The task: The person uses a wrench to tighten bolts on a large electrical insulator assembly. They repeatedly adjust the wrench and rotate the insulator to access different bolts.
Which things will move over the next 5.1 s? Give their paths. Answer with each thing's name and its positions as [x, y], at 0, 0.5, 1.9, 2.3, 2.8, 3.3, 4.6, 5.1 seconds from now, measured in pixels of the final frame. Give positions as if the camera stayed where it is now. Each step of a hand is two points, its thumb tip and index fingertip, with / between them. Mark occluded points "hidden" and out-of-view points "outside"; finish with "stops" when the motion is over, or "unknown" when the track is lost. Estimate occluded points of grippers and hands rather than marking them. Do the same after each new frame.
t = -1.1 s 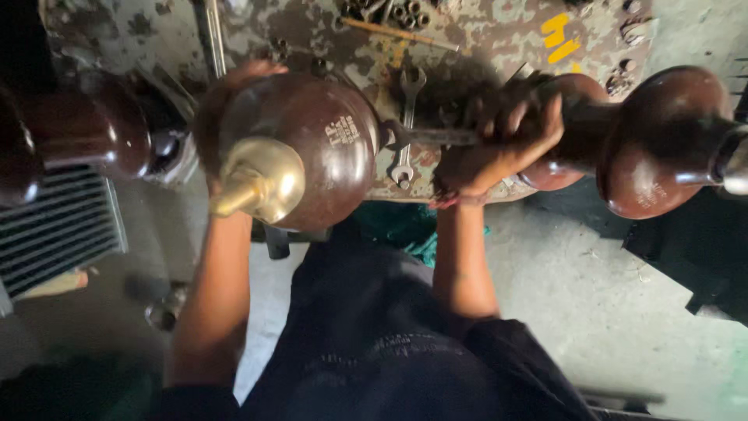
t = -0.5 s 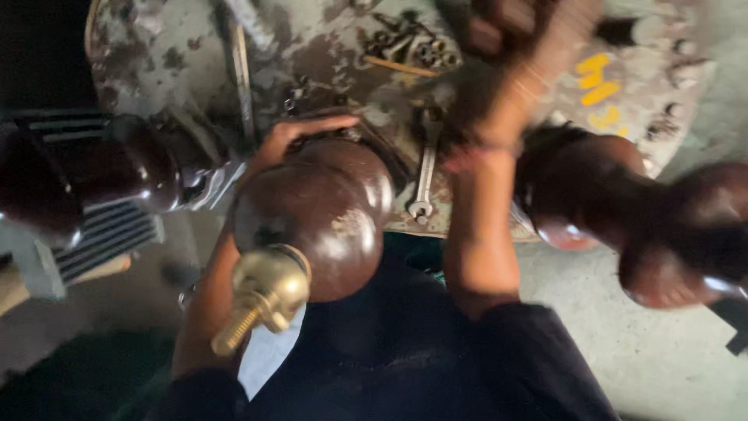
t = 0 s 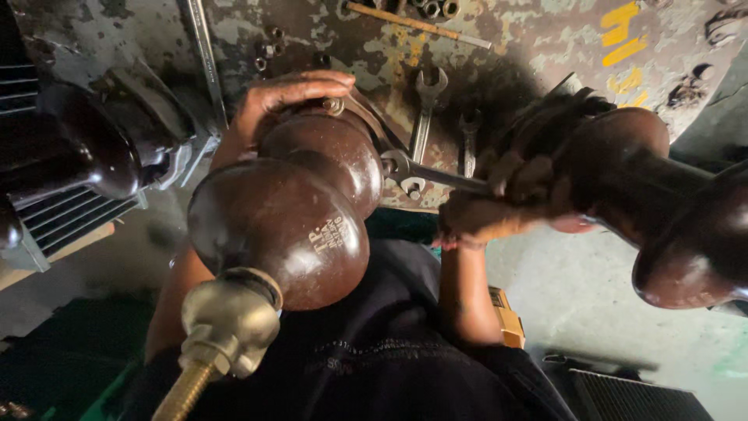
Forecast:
steel open-ended wrench: [456, 181] [460, 93] [439, 99] [432, 120] [446, 60] hidden [540, 199] [477, 231]
left hand: [333, 155]/[344, 118] [332, 123]/[341, 97] [342, 102]/[362, 91] [347, 100]/[371, 81] [365, 80]/[389, 61] [372, 72]/[421, 58] [352, 88]/[349, 61] [338, 72]/[330, 37]
right hand: [564, 180]/[539, 180] [600, 72]/[600, 47] [566, 83]/[539, 83] [549, 115]/[513, 118] [572, 11]/[527, 31] outside [655, 177]/[598, 129] [540, 210]/[518, 219]

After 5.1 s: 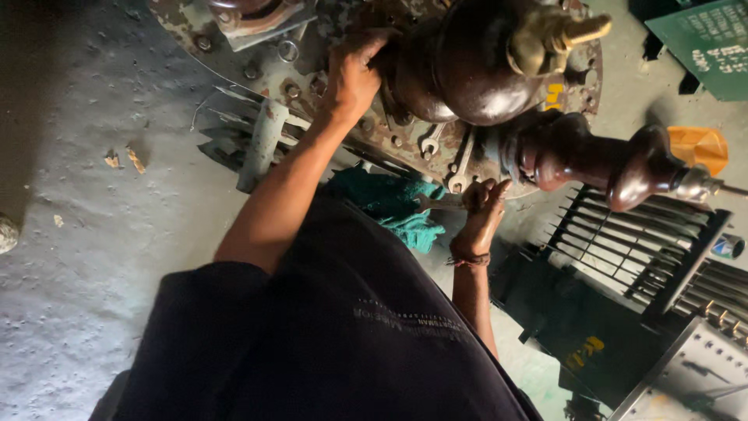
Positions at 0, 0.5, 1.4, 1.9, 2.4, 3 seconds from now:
steel open-ended wrench: [453, 205] [412, 189] [409, 161] [399, 112] [396, 129] [405, 154]
left hand: [379, 58]/[392, 31] [385, 51]/[401, 25] [363, 32]/[379, 15] unknown
right hand: [511, 184]/[484, 198] [436, 169]/[428, 190] [421, 161]/[420, 139] [362, 142]/[376, 110] [378, 152]/[419, 111] [312, 304]/[330, 295]

